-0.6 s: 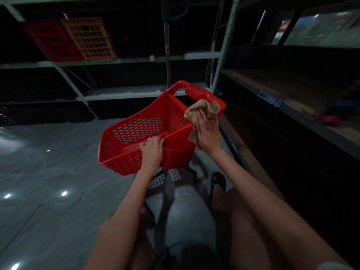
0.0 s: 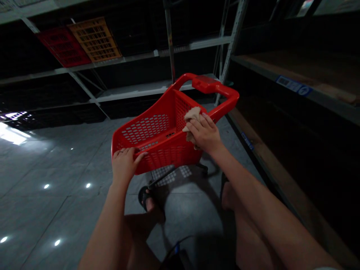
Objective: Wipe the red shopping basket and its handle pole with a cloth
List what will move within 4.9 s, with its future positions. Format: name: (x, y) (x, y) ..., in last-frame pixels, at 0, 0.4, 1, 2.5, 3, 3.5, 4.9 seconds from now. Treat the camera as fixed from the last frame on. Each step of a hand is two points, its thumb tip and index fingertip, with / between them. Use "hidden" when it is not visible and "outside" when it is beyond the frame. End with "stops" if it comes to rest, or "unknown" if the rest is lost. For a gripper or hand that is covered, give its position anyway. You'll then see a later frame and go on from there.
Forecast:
red wheeled shopping basket: (168, 129) (179, 127) (195, 123) (197, 122) (195, 122) (189, 124) (189, 124)
beige cloth: (192, 120) (211, 113) (240, 105) (202, 139) (203, 138) (196, 155) (220, 127)
left hand: (144, 151)/(139, 152) (165, 154)/(160, 157) (181, 150)/(181, 145) (180, 144)/(180, 148) (191, 139)/(187, 137) (189, 137)/(186, 135) (179, 146)/(177, 139)
right hand: (191, 129)/(185, 124) (204, 126)/(199, 122) (223, 121)/(217, 115) (206, 135)/(209, 134) (207, 133)/(210, 134) (190, 155)/(193, 155) (221, 127)/(220, 124)

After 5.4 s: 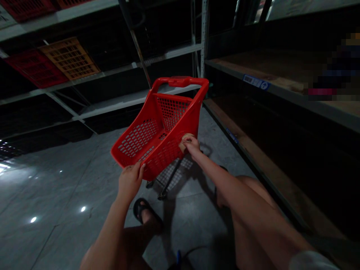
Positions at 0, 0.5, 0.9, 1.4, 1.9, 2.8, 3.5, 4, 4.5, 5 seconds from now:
red wheeled shopping basket: (160, 133) (162, 126) (164, 125) (162, 124) (157, 122) (158, 140) (151, 155) (144, 168) (151, 177) (145, 189)
beige cloth: (185, 142) (178, 137) (187, 136) (188, 149) (182, 139) (171, 182) (176, 210) (174, 217) (189, 260) outside
left hand: (143, 166)/(142, 166) (166, 164)/(164, 151) (159, 165)/(158, 155) (168, 159)/(168, 151) (166, 158)/(165, 150) (171, 202)/(175, 196) (173, 234)/(172, 214) (164, 261)/(176, 264) outside outside
right hand: (184, 142)/(185, 141) (174, 144)/(172, 138) (183, 147)/(181, 143) (184, 159)/(181, 157) (179, 151)/(173, 149) (178, 189)/(178, 194) (178, 216)/(168, 225) (187, 225)/(184, 237) (187, 251)/(180, 256) outside

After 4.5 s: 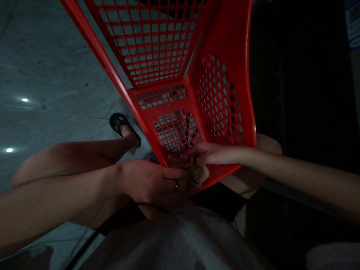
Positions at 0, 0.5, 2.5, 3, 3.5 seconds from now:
red wheeled shopping basket: (172, 84) (164, 96) (161, 129) (160, 127) (162, 131)
beige cloth: (194, 173) (187, 183) (170, 187) hidden hidden
left hand: (174, 198)/(183, 204) (168, 215)/(177, 233) (184, 247)/(173, 246) (182, 252)/(174, 248) (183, 251)/(172, 252)
right hand: (193, 167)/(183, 168) (192, 198)/(185, 195) (182, 190)/(180, 194) (168, 196)/(170, 203) unknown

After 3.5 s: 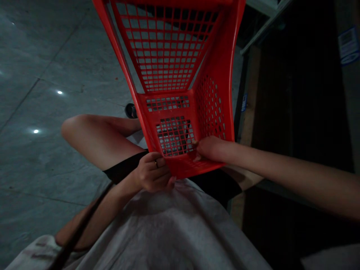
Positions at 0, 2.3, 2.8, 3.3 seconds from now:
red wheeled shopping basket: (173, 89) (187, 85) (182, 82) (181, 84)

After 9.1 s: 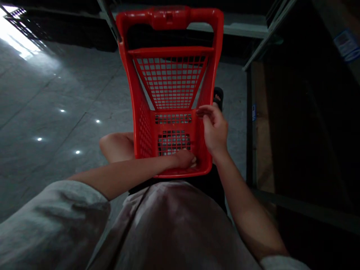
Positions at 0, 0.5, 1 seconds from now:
right hand: (204, 117)/(198, 108) (189, 121)/(182, 120) (189, 122)/(182, 118)

